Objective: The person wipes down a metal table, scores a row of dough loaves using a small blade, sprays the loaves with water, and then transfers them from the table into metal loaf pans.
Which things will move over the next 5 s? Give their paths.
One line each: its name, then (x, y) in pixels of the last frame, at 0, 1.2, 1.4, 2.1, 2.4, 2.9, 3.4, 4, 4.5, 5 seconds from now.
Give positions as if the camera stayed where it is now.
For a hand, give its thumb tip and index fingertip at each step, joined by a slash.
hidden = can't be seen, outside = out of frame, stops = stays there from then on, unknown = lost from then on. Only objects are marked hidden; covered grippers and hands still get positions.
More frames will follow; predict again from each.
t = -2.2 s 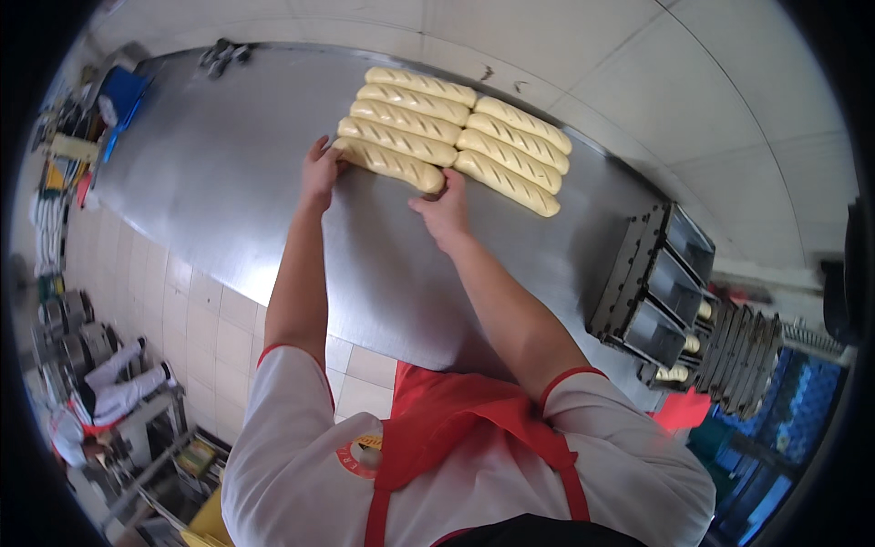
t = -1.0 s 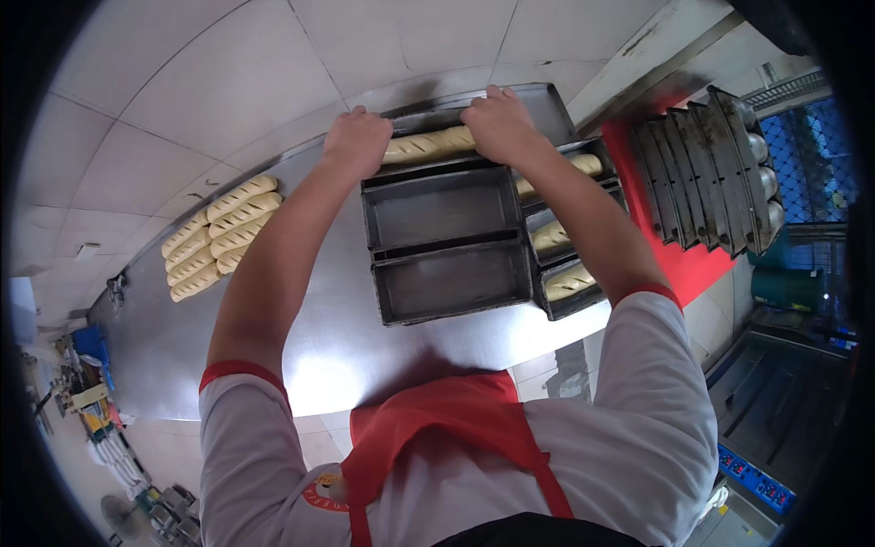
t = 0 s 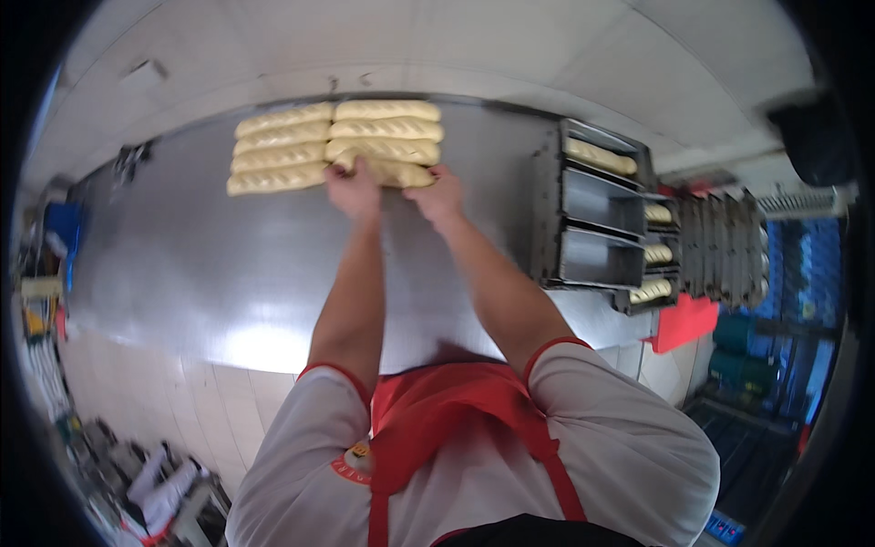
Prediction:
scored dough loaf: (600, 156) (600, 156) (600, 156) (600, 156) (600, 156) (600, 156) (600, 156) (600, 156) (672, 200) (681, 220)
scored dough loaf: (387, 171) (598, 210) (600, 209) (600, 209) (600, 209) (600, 209) (600, 209) (600, 209) (665, 248) (682, 264)
scored dough loaf: (276, 179) (276, 179) (276, 179) (275, 187) (531, 204) (578, 257) (575, 254) (569, 252) (653, 294) (676, 310)
three-compartment metal loaf pan: (602, 205) (602, 205) (602, 205) (602, 205) (602, 205) (602, 205) (602, 205) (588, 206) (664, 250) (679, 264)
left hand: (362, 155)/(343, 166) (547, 195)/(552, 166) (364, 180)/(346, 168) (255, 200)/(246, 184) (458, 225)/(462, 188) (550, 257)/(557, 245) (550, 258)/(554, 248) (535, 181)/(530, 179) (634, 232)/(630, 238) (650, 244)/(634, 229)
right hand: (407, 190)/(428, 170) (623, 215)/(626, 196) (532, 233)/(528, 212) (313, 186)/(323, 165) (580, 234)/(585, 201) (615, 261)/(610, 251) (615, 255)/(609, 246) (636, 203)/(625, 203) (696, 240)/(682, 234) (695, 296)/(693, 264)

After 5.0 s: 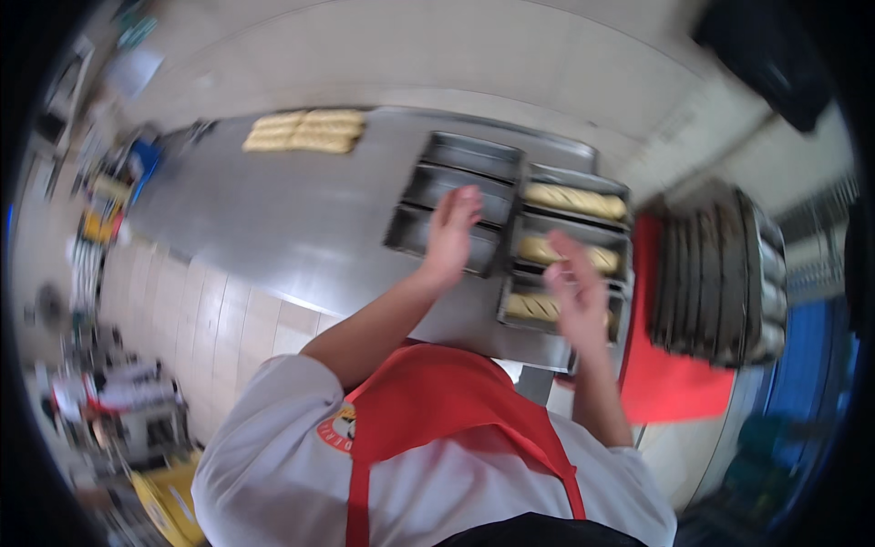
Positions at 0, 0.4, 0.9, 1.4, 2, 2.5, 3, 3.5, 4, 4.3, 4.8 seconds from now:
scored dough loaf: (321, 142) (321, 142) (321, 142) (333, 146) (437, 132) (479, 171) (418, 170) stops
scored dough loaf: (268, 144) (268, 144) (268, 144) (268, 144) (268, 144) (268, 144) (268, 144) (284, 146) (280, 143) (380, 189) (401, 212)
three-compartment metal loaf pan: (455, 202) (455, 202) (455, 202) (455, 202) (455, 202) (455, 202) (397, 210) stops
left hand: (460, 191)/(471, 191) (345, 203)/(352, 164) (257, 156)/(261, 160) (311, 138)/(317, 145) (409, 135)/(415, 122) (447, 160)/(450, 162) (383, 161)/(390, 146) (263, 145)/(260, 142) (267, 154)/(271, 138) (349, 195)/(361, 175) (374, 206)/(385, 197)
right hand: (547, 273)/(558, 236) (368, 129)/(371, 125) (337, 167)/(346, 164) (350, 165)/(374, 155) (468, 153)/(481, 134) (508, 178)/(508, 180) (468, 181)/(467, 176) (297, 158)/(315, 138) (299, 153)/(310, 139) (406, 208)/(413, 185) (434, 225)/(436, 222)

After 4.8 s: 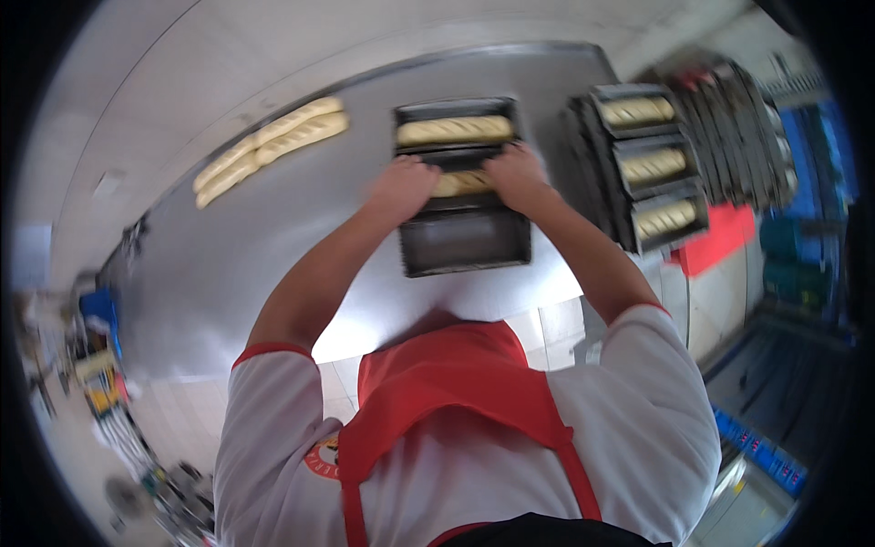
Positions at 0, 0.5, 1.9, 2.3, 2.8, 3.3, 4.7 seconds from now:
scored dough loaf: (454, 130) (454, 130) (454, 130) (454, 130) (462, 129) (633, 104) (648, 95)
scored dough loaf: (462, 182) (473, 184) (473, 184) (473, 184) (465, 182) (637, 176) (669, 156)
scored dough loaf: (302, 137) (307, 130) (462, 239) (466, 239) (470, 243) (641, 253) (683, 222)
three-compartment metal loaf pan: (462, 187) (462, 187) (462, 187) (462, 187) (466, 187) (639, 180) (666, 158)
left hand: (424, 189)/(428, 173) (286, 165)/(275, 145) (426, 243)/(437, 221) (428, 245)/(435, 223) (392, 189)/(409, 174) (565, 173)/(559, 144) (429, 178)/(455, 164)
right hand: (501, 181)/(499, 176) (362, 138)/(366, 107) (488, 234)/(482, 226) (490, 235)/(489, 228) (538, 171)/(533, 182) (721, 164)/(675, 155) (596, 259)/(609, 232)

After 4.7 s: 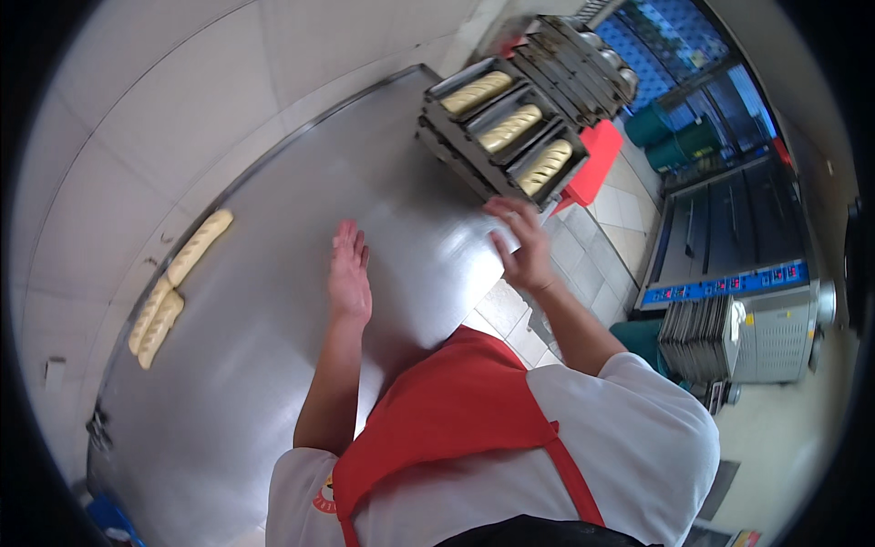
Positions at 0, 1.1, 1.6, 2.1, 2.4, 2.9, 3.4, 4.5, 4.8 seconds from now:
scored dough loaf: (476, 92) (470, 97) (475, 97) (597, 122) (621, 154) (607, 150) (616, 140) stops
scored dough loaf: (510, 127) (499, 136) (492, 143) (602, 164) (622, 180) (603, 164) (611, 147) stops
scored dough loaf: (544, 167) (537, 173) (521, 190) (618, 207) (629, 208) (603, 180) (604, 157) stops
three-compartment metal loaf pan: (509, 130) (495, 141) (475, 153) (583, 167) (612, 183) (600, 166) (604, 153) stops
stack of filled loaf pans: (468, 161) (502, 194) (478, 157) hidden hidden hidden (587, 169) (593, 164) (593, 164)
three-compartment metal loaf pan: hidden hidden hidden (601, 89) (601, 89) (601, 89) (601, 89) (602, 84) (632, 85)
left hand: (334, 241)/(348, 223) (410, 161)/(429, 158) (399, 154)/(407, 162) (530, 116)/(521, 130) (561, 145)/(557, 161) (561, 136)/(555, 152) (537, 166)/(528, 182) (599, 292)/(592, 302) (586, 306)/(581, 315)
right hand: (495, 233)/(494, 207) (520, 104)/(491, 125) (510, 124)/(489, 148) (609, 170)/(584, 173) (625, 199)/(607, 203) (611, 192)/(593, 189) (610, 188)/(591, 187) (587, 102)/(577, 101) (623, 106)/(616, 107)

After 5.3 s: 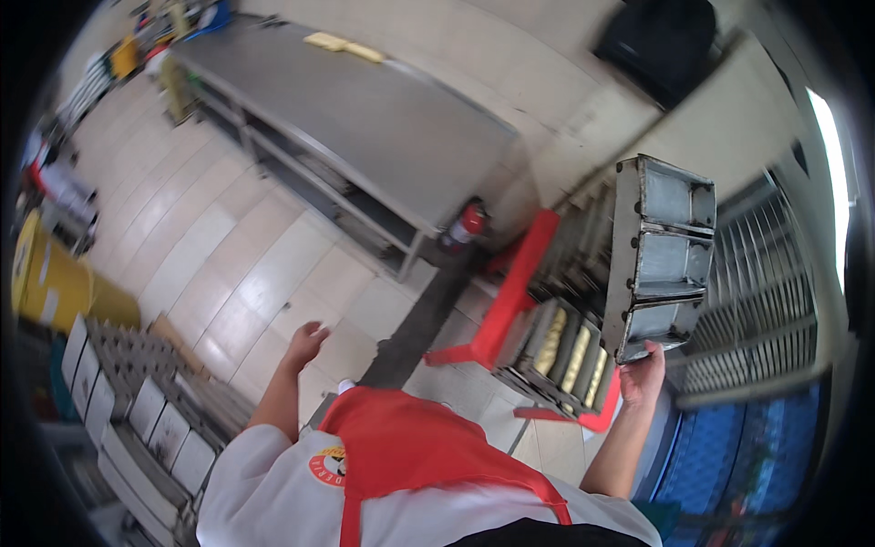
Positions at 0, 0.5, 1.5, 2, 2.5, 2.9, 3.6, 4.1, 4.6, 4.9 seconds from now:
three-compartment metal loaf pan: (662, 260) (445, 142) hidden hidden (409, 115) stops
left hand: (329, 329)/(320, 324) (232, 314)/(228, 317) (48, 226)/(45, 232) unknown
right hand: (650, 341)/(645, 331) (458, 185)/(450, 185) (183, 153)/(185, 147) (67, 165)/(66, 166) unknown

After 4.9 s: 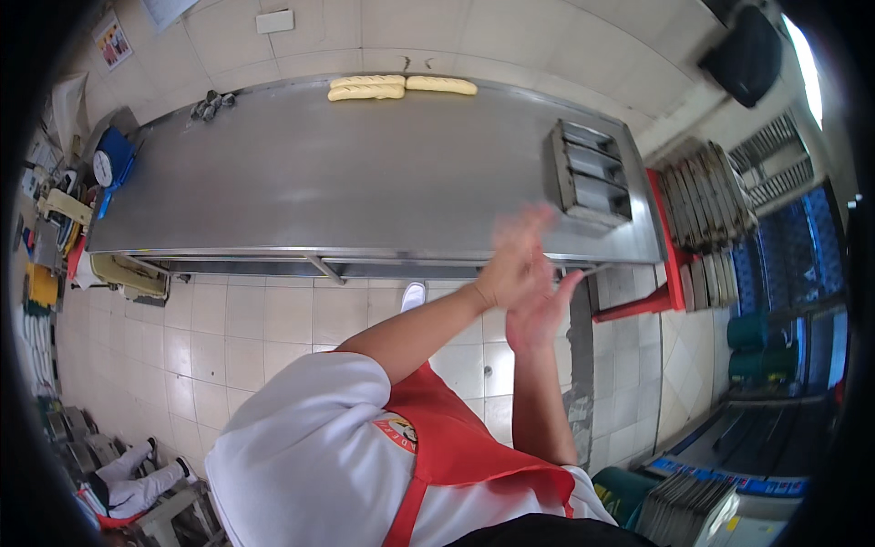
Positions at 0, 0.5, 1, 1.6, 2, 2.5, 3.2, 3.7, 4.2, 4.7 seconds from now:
scored dough loaf: (366, 93) (366, 93) (373, 99) (581, 118) (587, 153) (593, 153) (602, 151) stops
scored dough loaf: (440, 85) (440, 85) (440, 85) (440, 85) (440, 85) (440, 85) (451, 87) (607, 171) (595, 179) (613, 193)
left hand: (554, 268)/(548, 214) (374, 86)/(367, 93) (345, 112)/(336, 108) (555, 119)/(554, 107) (562, 139)/(564, 139) (554, 126)/(551, 112) (426, 96)/(427, 85) (585, 168)/(582, 161) (574, 174)/(578, 159) (347, 91)/(340, 93)
right hand: (574, 273)/(535, 241) (478, 130)/(480, 122) (391, 114)/(408, 98) (600, 130)/(599, 116) (608, 158)/(604, 154) (614, 156)/(612, 145) (471, 99)/(468, 89) (625, 183)/(619, 170) (616, 183)/(612, 177) (610, 177)/(609, 163)

